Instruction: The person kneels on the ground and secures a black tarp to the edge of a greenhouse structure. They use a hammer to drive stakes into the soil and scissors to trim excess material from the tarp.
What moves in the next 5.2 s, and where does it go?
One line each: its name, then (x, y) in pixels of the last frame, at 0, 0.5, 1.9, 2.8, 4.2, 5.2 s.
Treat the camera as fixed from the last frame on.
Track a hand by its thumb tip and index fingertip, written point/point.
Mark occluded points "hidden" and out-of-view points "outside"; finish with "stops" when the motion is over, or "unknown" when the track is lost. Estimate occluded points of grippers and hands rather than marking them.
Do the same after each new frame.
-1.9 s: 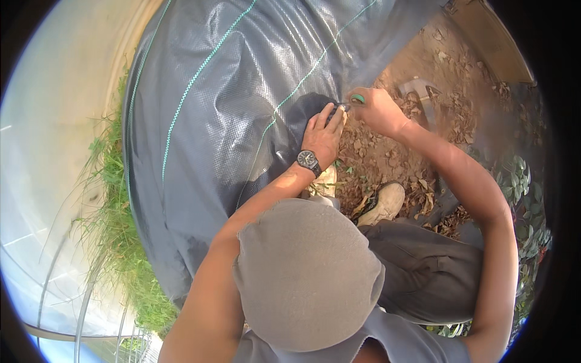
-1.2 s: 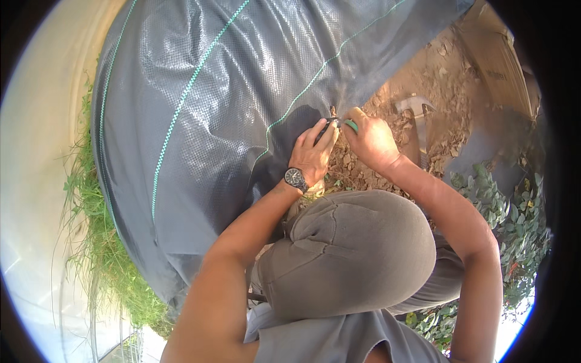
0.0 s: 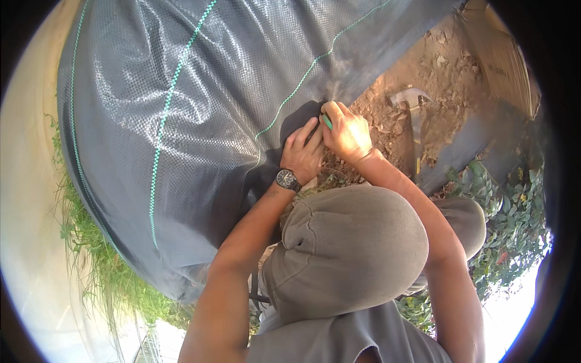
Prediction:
green-handled scissors: (327, 121) (323, 103) (345, 111) (423, 125) stops
black round-headed stake: hidden hidden hidden hidden (482, 137) (383, 164)
left hand: (319, 149)/(326, 134) (318, 142)/(326, 127) (313, 141)/(324, 123) (311, 146)/(325, 127) (308, 142)/(323, 124) (314, 141)/(330, 125)
right hand: (321, 119)/(326, 111) (324, 109)/(333, 102) (360, 123)/(359, 104) (500, 50)/(499, 37) (505, 109)/(507, 86) (373, 179)/(366, 145)

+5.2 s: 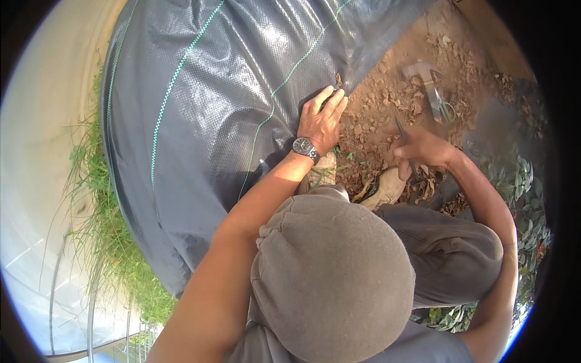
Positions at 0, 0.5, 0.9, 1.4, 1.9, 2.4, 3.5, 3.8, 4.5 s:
claw hammer with black and yellow handle: (432, 96) (432, 96) (432, 96) (432, 96) (432, 96) (432, 96) (432, 96) (439, 113) (435, 96)
black round-headed stake: (405, 141) (373, 98) (362, 94) (363, 96) (356, 86) (343, 92) (331, 74) (346, 88) (339, 82)
left hand: (334, 119)/(348, 99) (336, 122)/(349, 98) (337, 121)/(349, 99) (337, 122)/(349, 100) (336, 121)/(346, 100) (337, 123)/(344, 105) (333, 120)/(346, 97) (335, 102)/(336, 78) (351, 83)/(350, 75)
right hand: (395, 153)/(387, 125) (375, 108)/(366, 90) (375, 107)/(364, 88) (375, 108)/(363, 92) (349, 97)/(353, 74) (346, 95)/(346, 90) (327, 83)/(344, 69) (426, 77)/(429, 69) (431, 133)/(436, 126)

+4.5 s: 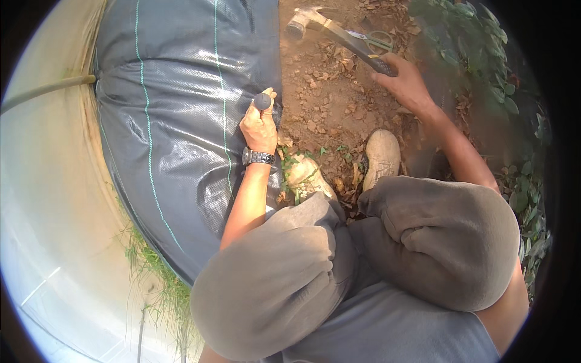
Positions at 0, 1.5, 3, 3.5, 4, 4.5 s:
claw hammer with black and yellow handle: (345, 39) (295, 103) (366, 17) (365, 22) stops
left hand: (270, 96)/(269, 89) (268, 101)/(270, 98) (270, 93)/(271, 91) (268, 96)/(269, 93) (268, 105)/(266, 95) (277, 111)/(273, 95)
right hand: (373, 74)/(377, 62) (349, 117)/(351, 104) (384, 32)/(389, 17) (355, 54)/(347, 31) (258, 102)/(252, 94) (255, 108)/(249, 111)

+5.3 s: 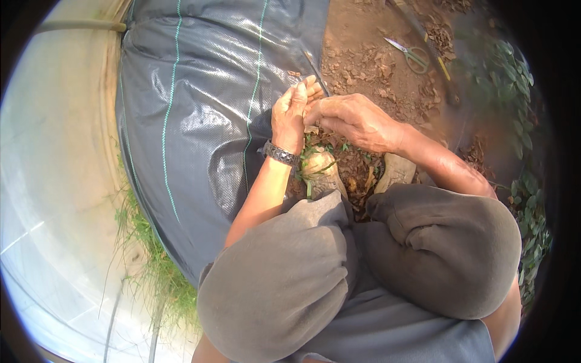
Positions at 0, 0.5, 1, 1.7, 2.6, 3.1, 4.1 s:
green-handled scissors: (409, 55) (409, 55) (399, 48) (354, 100) (352, 104) (350, 105) (341, 122)
black round-headed stake: (319, 77) (314, 87) (311, 77) (316, 76) (334, 84) (333, 83) (310, 82)
left hand: (304, 84)/(313, 79) (328, 105)/(334, 98) (319, 97)/(321, 84) (322, 93)/(325, 88) (332, 100)/(338, 104) (331, 99)/(338, 103) (320, 84)/(324, 92)
right hand: (324, 123)/(310, 119) (350, 147)/(330, 143) (418, 62)/(408, 43) (364, 113)/(352, 91) (354, 108)/(345, 102) (352, 112)/(346, 107) (347, 111)/(339, 112)

